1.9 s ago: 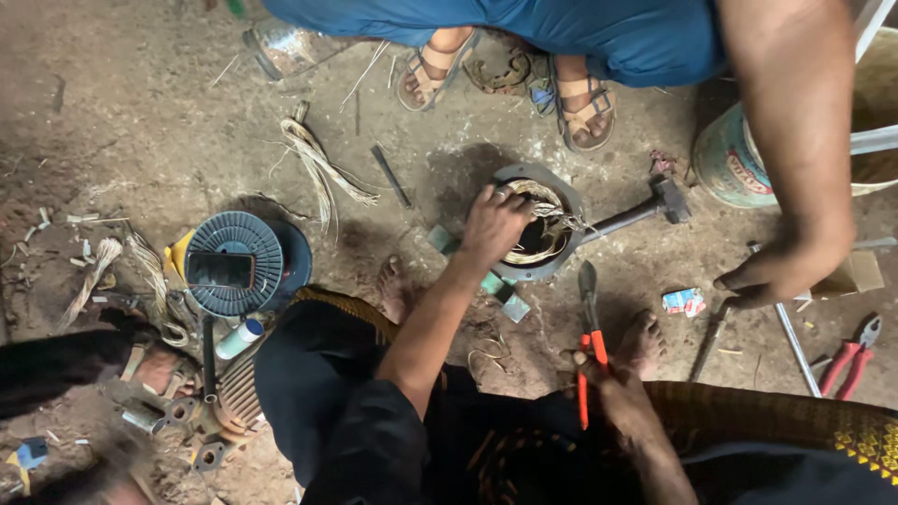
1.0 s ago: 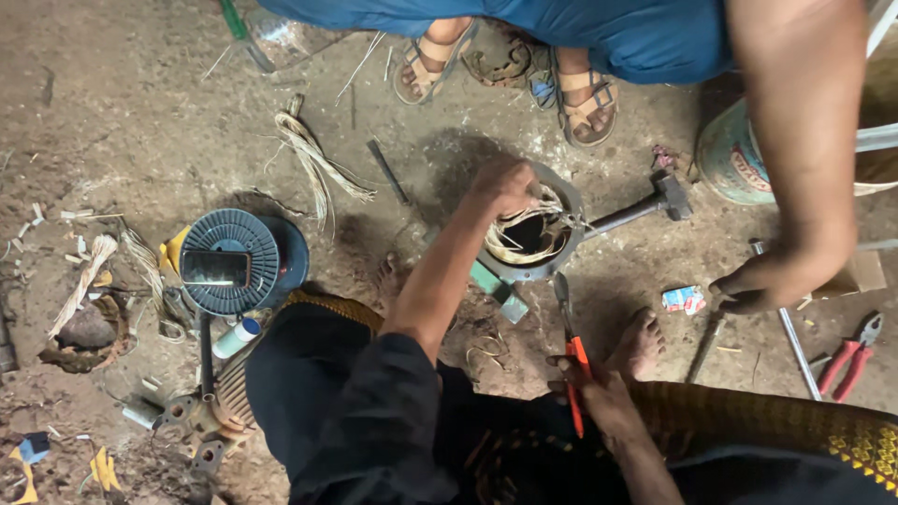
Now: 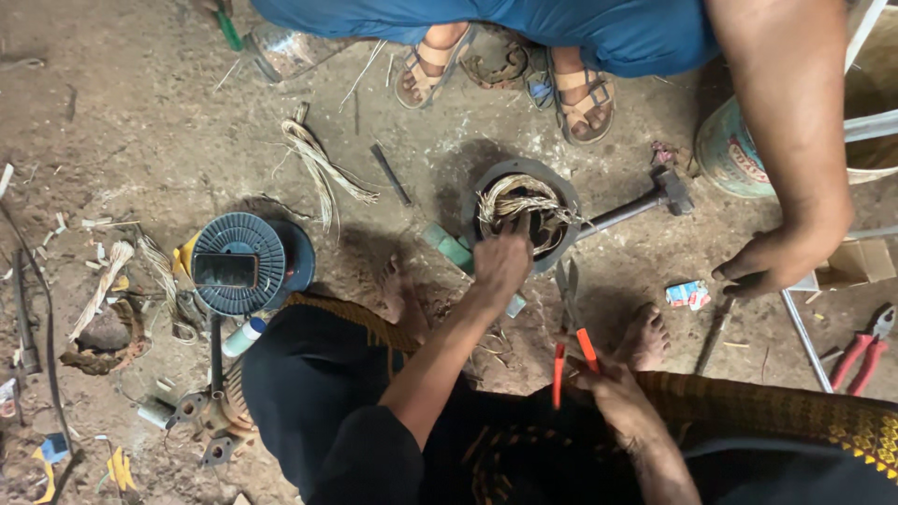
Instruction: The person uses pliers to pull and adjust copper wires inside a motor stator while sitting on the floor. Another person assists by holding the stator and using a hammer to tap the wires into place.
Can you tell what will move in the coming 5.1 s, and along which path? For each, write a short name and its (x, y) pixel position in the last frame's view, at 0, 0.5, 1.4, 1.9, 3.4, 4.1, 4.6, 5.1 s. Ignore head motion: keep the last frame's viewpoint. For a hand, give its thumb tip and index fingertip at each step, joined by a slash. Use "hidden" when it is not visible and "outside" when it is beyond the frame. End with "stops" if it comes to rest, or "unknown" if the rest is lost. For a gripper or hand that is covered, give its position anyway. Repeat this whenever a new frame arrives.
orange-handled pliers: (572, 330) (582, 316) (621, 299) (586, 312) (562, 278) (625, 291) (620, 289) (617, 291)
left hand: (524, 242)/(521, 210) (526, 237)/(522, 208) (557, 258)/(558, 226) (531, 267)/(529, 251) (533, 241)/(515, 229) (549, 240)/(532, 223) (569, 229)/(555, 206) (506, 228)/(503, 211)
right hand: (580, 383)/(566, 343) (577, 380)/(566, 351) (601, 378)/(588, 359) (575, 354)/(566, 315) (554, 304)/(556, 319) (607, 321)/(593, 328) stops

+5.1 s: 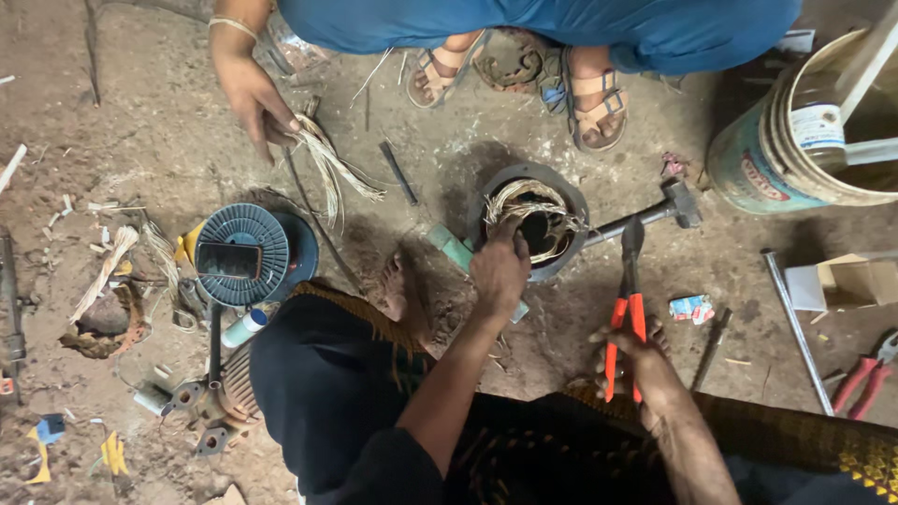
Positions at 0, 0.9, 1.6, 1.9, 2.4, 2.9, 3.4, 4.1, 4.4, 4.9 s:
orange-handled pliers: (629, 302) (623, 305) (614, 305) (596, 319) (593, 313) (582, 299) (573, 281) (578, 282) (609, 313) (628, 306)
left hand: (519, 234)/(517, 217) (527, 243)/(517, 214) (536, 255)/(523, 222) (548, 247)/(531, 227) (541, 252)/(539, 227) (536, 248)/(537, 227) (538, 252)/(533, 229) (542, 255)/(532, 240) (527, 230)/(526, 222) (542, 243)/(531, 227)
right hand: (614, 335)/(597, 340) (607, 334)/(588, 342) (608, 339)/(593, 337) (596, 348)/(603, 355) (594, 346)/(595, 340) (582, 343)/(571, 322) (578, 308)/(567, 286) (578, 304)/(586, 311) (601, 339)/(594, 342) (611, 327)/(600, 336)

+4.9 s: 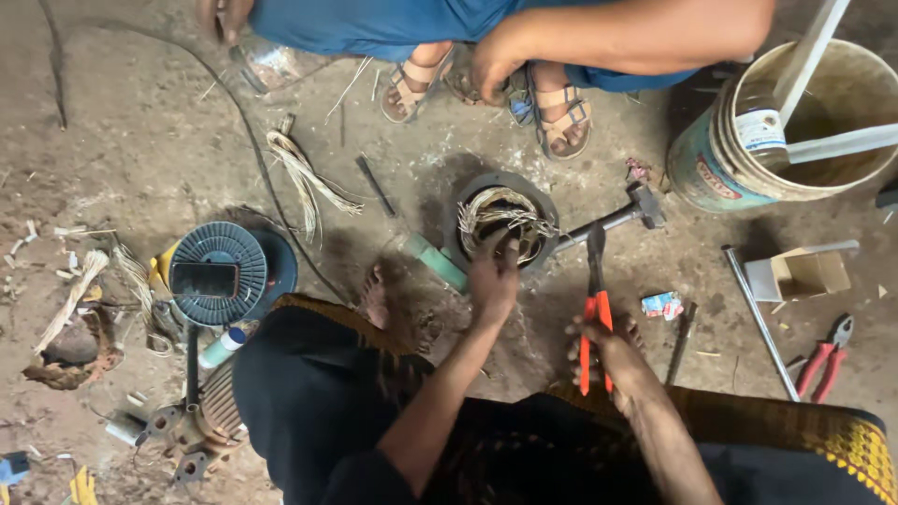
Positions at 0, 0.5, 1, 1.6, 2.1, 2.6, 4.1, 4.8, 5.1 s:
orange-handled pliers: (596, 303) (574, 295) (618, 283) (603, 295) (573, 291) (553, 295) (545, 288) (554, 287) (558, 285)
left hand: (515, 246)/(505, 232) (524, 224)/(511, 215) (539, 266)/(525, 237) (537, 242)/(535, 230) (482, 228)/(486, 209) (499, 247)/(489, 212) (499, 252)/(508, 214) (513, 242)/(513, 213) (508, 233)/(512, 216)
right hand: (582, 324)/(572, 332) (560, 317)/(549, 326) (597, 309)/(584, 317) (586, 316)/(579, 320) (565, 326)/(561, 325) (550, 333)/(539, 326) (547, 329)/(539, 302) (554, 323)/(549, 299) (561, 316)/(552, 297)

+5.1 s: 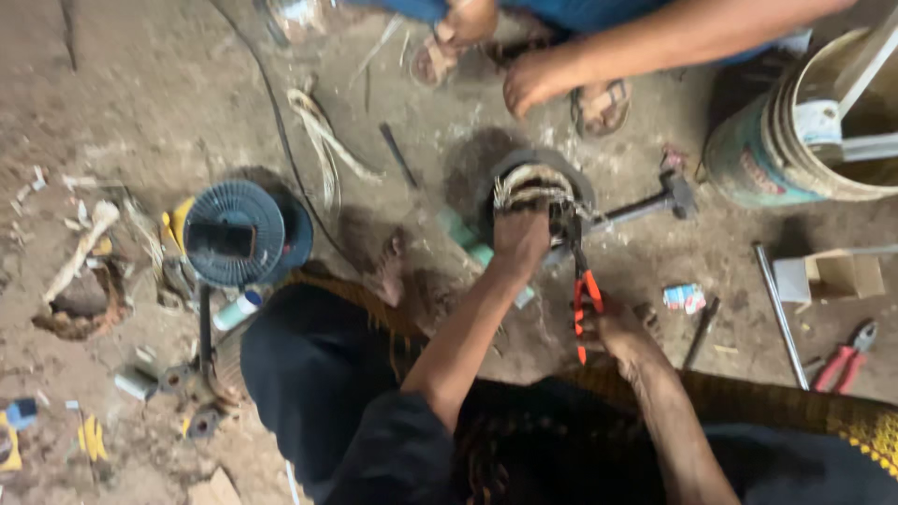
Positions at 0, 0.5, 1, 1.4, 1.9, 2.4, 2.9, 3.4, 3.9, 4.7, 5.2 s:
orange-handled pliers: (584, 282) (562, 288) (562, 280) (567, 277) (560, 277) (568, 307) (593, 312) (597, 314) (618, 311) (598, 320) (582, 311)
left hand: (534, 225)/(539, 207) (517, 223)/(524, 211) (515, 229)/(527, 209) (525, 228)/(532, 214) (530, 223)/(531, 212) (523, 233)/(524, 219) (556, 257)/(546, 231) (542, 216)/(547, 211) (606, 258)/(588, 252) (513, 243)/(516, 219) (530, 209)/(528, 191)
right hand: (585, 315)/(577, 295) (566, 328)/(555, 303) (565, 318)/(554, 296) (565, 303)/(554, 288) (561, 302)/(555, 297) (552, 324)/(553, 332) (578, 330)/(571, 332) (581, 332)/(574, 338) (596, 334)/(592, 339) (583, 336)/(577, 344) (573, 325)/(574, 317)

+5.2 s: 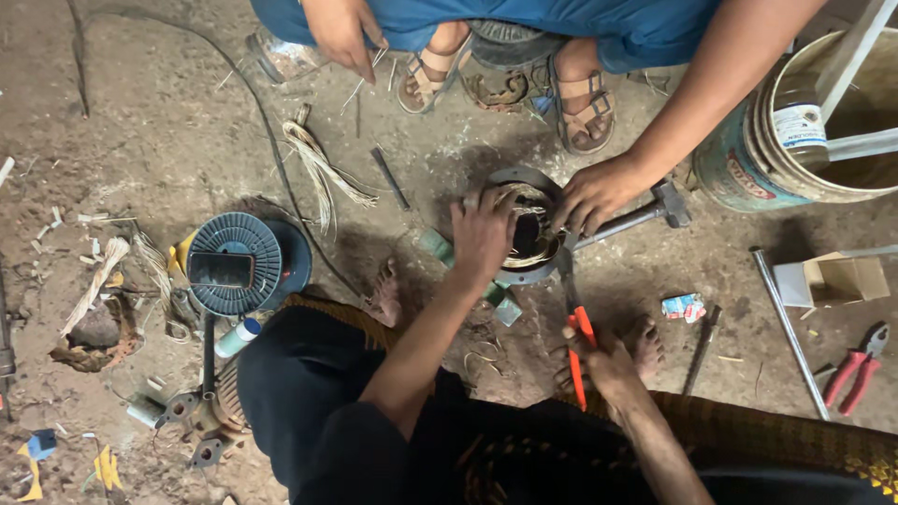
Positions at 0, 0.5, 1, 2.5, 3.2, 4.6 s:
orange-handled pliers: (577, 317) (566, 325) (561, 326) (544, 284) (539, 270) (554, 271)
left hand: (519, 218)/(516, 200) (516, 198)/(525, 186) (526, 211)/(535, 201) (519, 225)/(524, 214) (519, 221)/(526, 209) (552, 305)/(568, 298)
right hand: (568, 332)/(570, 323) (560, 342)/(556, 334) (560, 343)/(552, 335) (542, 315)/(537, 292) (558, 287)/(547, 279) (554, 289)/(555, 269)

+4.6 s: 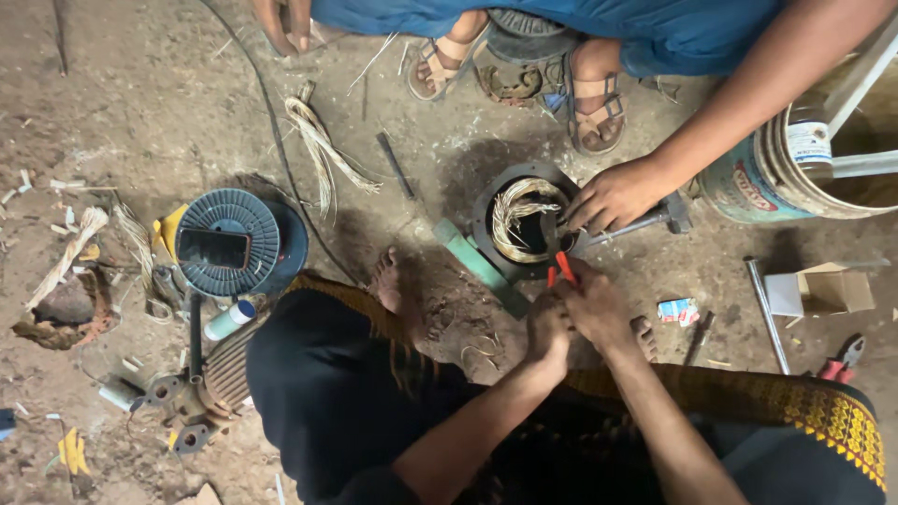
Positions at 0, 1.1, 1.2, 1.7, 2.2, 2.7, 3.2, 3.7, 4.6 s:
orange-handled pliers: (558, 264) (557, 269) (556, 268) (554, 281) (572, 331) (591, 333) (592, 331) (584, 319) (573, 300)
left hand: (552, 298)/(568, 292) (573, 263)/(573, 276) (575, 265)/(575, 276) (576, 278)/(555, 304) (541, 225)/(541, 208) (560, 228)/(535, 201) (569, 254)/(572, 218) (535, 205)/(542, 191) (532, 243)/(543, 216)
right hand: (561, 281)/(561, 262) (562, 282)/(543, 291) (557, 280)/(536, 292) (535, 318)/(534, 333) (568, 371)/(554, 373) (581, 370)/(571, 374) (582, 370)/(574, 387) (573, 370)/(569, 358) (568, 343)/(556, 325)

